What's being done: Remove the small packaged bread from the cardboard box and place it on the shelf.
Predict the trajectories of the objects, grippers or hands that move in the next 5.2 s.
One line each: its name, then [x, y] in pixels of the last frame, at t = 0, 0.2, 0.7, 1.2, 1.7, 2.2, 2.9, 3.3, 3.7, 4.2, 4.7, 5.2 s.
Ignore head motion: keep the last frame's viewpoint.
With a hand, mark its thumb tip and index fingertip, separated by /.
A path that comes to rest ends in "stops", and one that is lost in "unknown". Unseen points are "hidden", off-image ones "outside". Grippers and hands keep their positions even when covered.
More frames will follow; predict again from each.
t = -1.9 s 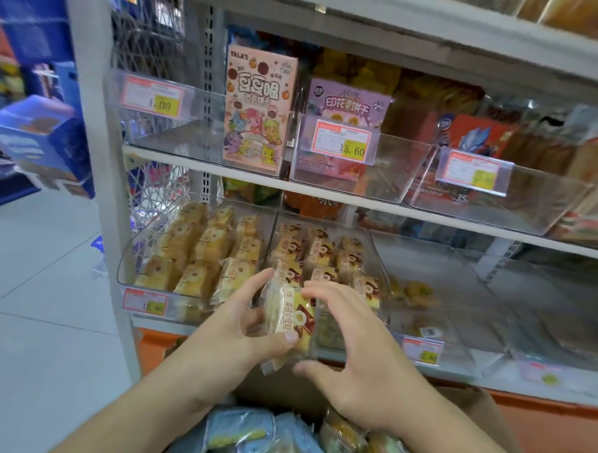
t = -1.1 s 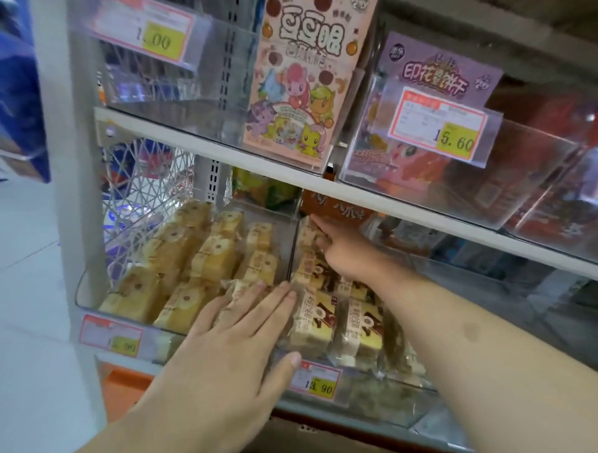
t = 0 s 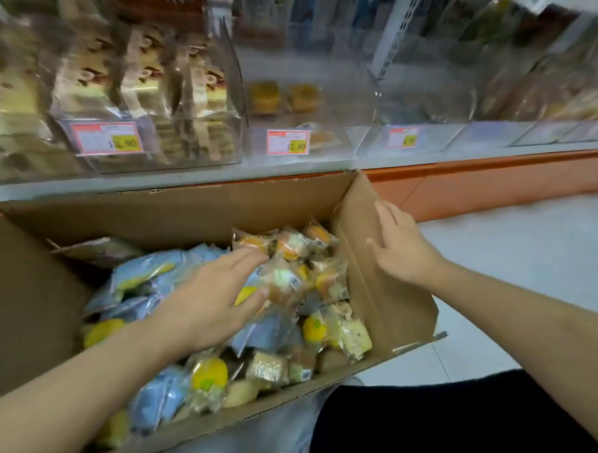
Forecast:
small pale yellow packaged bread: [353, 337] [353, 337] [359, 341] [257, 322] [217, 336] [197, 322] [71, 221] outside outside outside outside outside
small pale yellow packaged bread: [266, 369] [266, 369] [266, 369] [266, 369] [262, 371] [255, 355] [141, 229] [58, 187] outside outside outside outside
left hand: [272, 285]/[270, 251] [335, 319]/[334, 286] [363, 345]/[358, 319] [263, 335]/[260, 304] [221, 346]/[220, 316] [203, 327]/[196, 307] [113, 223]/[111, 201] outside/[32, 160] outside outside outside outside
right hand: [369, 240]/[377, 203] [379, 249]/[379, 211] [370, 248]/[373, 218] [351, 262]/[349, 241] [268, 381]/[281, 369] [270, 349]/[272, 353] [127, 239]/[153, 201] [31, 249]/outside outside outside outside outside

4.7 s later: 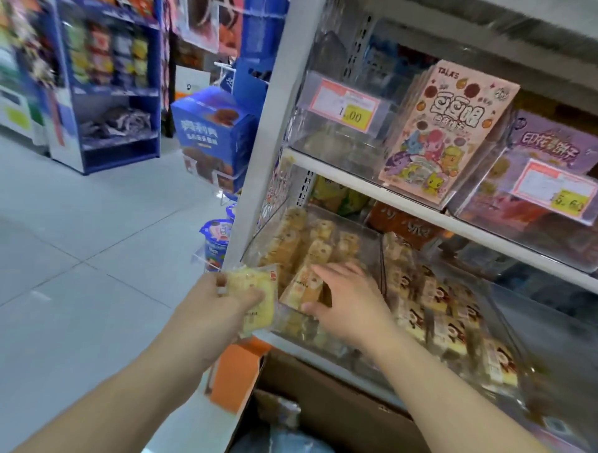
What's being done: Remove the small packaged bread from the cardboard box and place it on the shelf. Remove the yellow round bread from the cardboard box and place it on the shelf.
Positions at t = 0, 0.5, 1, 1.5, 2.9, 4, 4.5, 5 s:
small pale yellow packaged bread: [254, 297] [270, 299] [263, 273] [267, 268] stops
yellow round bread in clear wrapper: hidden hidden hidden hidden outside outside outside [515, 391]
yellow round bread in clear wrapper: outside outside outside outside outside outside outside [475, 449]
left hand: [264, 290]/[247, 282] [276, 290]/[270, 292] [249, 284]/[246, 259] [319, 386]/[315, 355] outside outside outside outside/[495, 416]
right hand: [300, 297]/[311, 255] [274, 326]/[279, 262] [262, 268]/[269, 240] [381, 423]/[370, 383] outside outside outside [524, 395]/[537, 359]

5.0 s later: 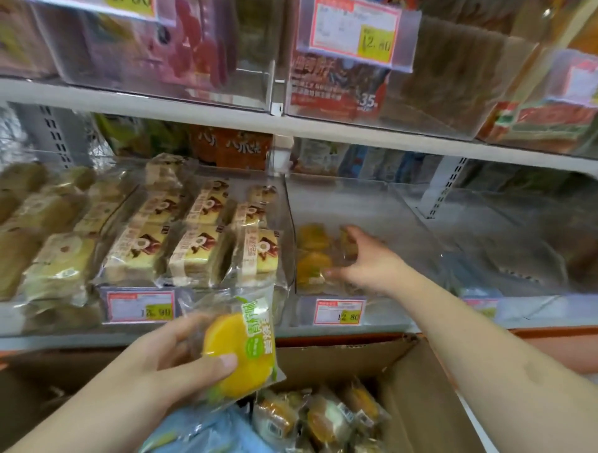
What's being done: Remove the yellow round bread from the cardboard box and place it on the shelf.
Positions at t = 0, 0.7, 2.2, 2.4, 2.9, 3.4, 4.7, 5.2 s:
yellow round bread in clear wrapper: [239, 353] [342, 247] hidden hidden [323, 281] stops
small packaged bread with brown-printed label: hidden hidden outside outside outside outside outside [20, 443]
left hand: [238, 350]/[240, 312] [237, 368]/[236, 337] outside outside outside outside outside [39, 439]/[99, 386]
right hand: [319, 272]/[337, 231] [343, 239]/[371, 224] outside outside outside outside outside/[194, 437] outside/[141, 345]

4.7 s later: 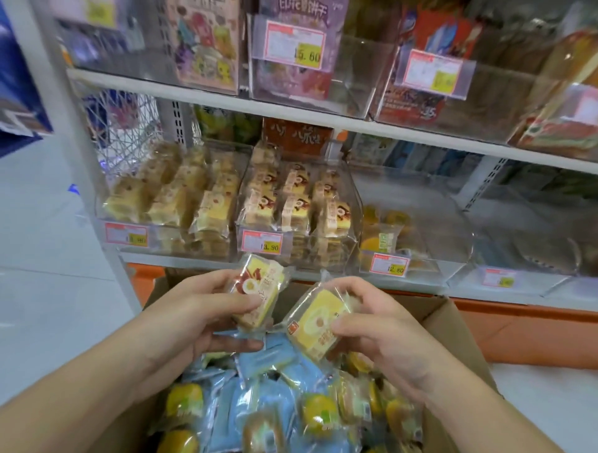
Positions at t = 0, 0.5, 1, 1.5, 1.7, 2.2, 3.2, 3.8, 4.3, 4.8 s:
small packaged bread with brown-printed label: [257, 290] [277, 269] [291, 276] [290, 274] [280, 289] [298, 211] [297, 159] stops
small pale yellow packaged bread: [318, 322] [296, 298] [286, 314] [273, 310] [256, 305] [251, 234] [231, 209] [219, 210] [155, 217] [151, 145]
left hand: [259, 305]/[269, 286] [278, 270]/[290, 259] [298, 304]/[301, 288] [290, 282]/[279, 279] [273, 267]/[276, 273] [256, 242]/[246, 219] [232, 214]/[223, 195] [205, 220]/[207, 206] [152, 176]/[161, 195] [105, 197]/[85, 160]
right hand: [330, 328]/[323, 298] [299, 302]/[306, 244] [279, 341]/[304, 254] [314, 307]/[307, 255] [307, 323]/[303, 274] [291, 238]/[302, 190] [300, 184]/[273, 146] [234, 208]/[228, 169] [168, 233]/[132, 174] [150, 152]/[161, 124]

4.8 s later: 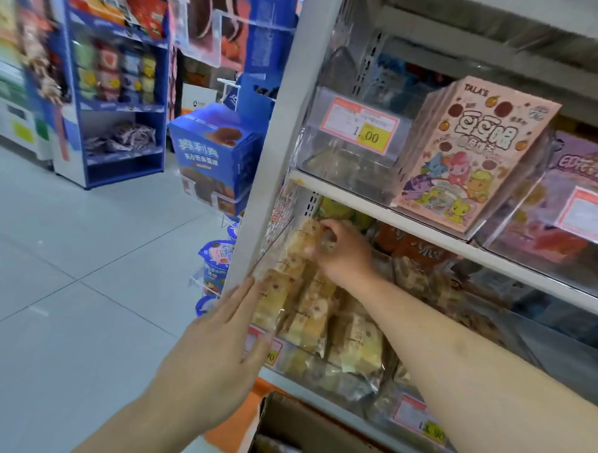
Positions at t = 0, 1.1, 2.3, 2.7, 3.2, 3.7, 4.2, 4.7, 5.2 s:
left hand: [278, 315]/[266, 259] outside/[407, 451] outside outside outside outside outside outside outside
right hand: [305, 247]/[320, 219] outside outside outside outside outside outside outside outside

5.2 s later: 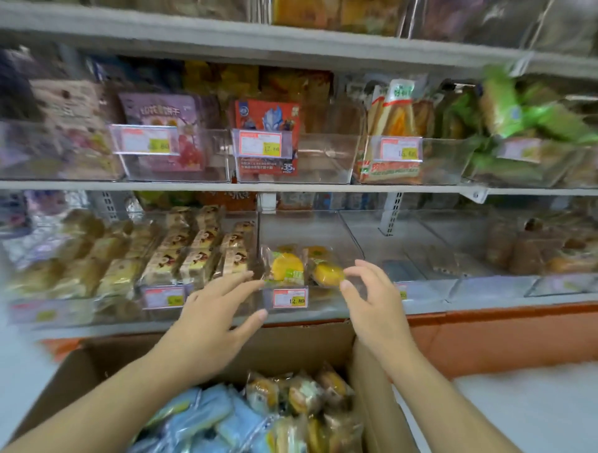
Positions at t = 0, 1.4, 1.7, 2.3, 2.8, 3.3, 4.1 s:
yellow round bread in clear wrapper: hidden [291, 247] [296, 229] [295, 228] [283, 241] [291, 244] hidden
left hand: [266, 309]/[266, 274] [279, 275]/[276, 260] [286, 262]/[282, 244] [298, 233]/[296, 221] [279, 229]/[278, 231] [289, 238]/[301, 223] [321, 255]/[320, 241]
right hand: [346, 280]/[341, 273] [297, 247]/[297, 235] [301, 231]/[306, 214] [337, 241]/[336, 221] [345, 245]/[340, 227] stops

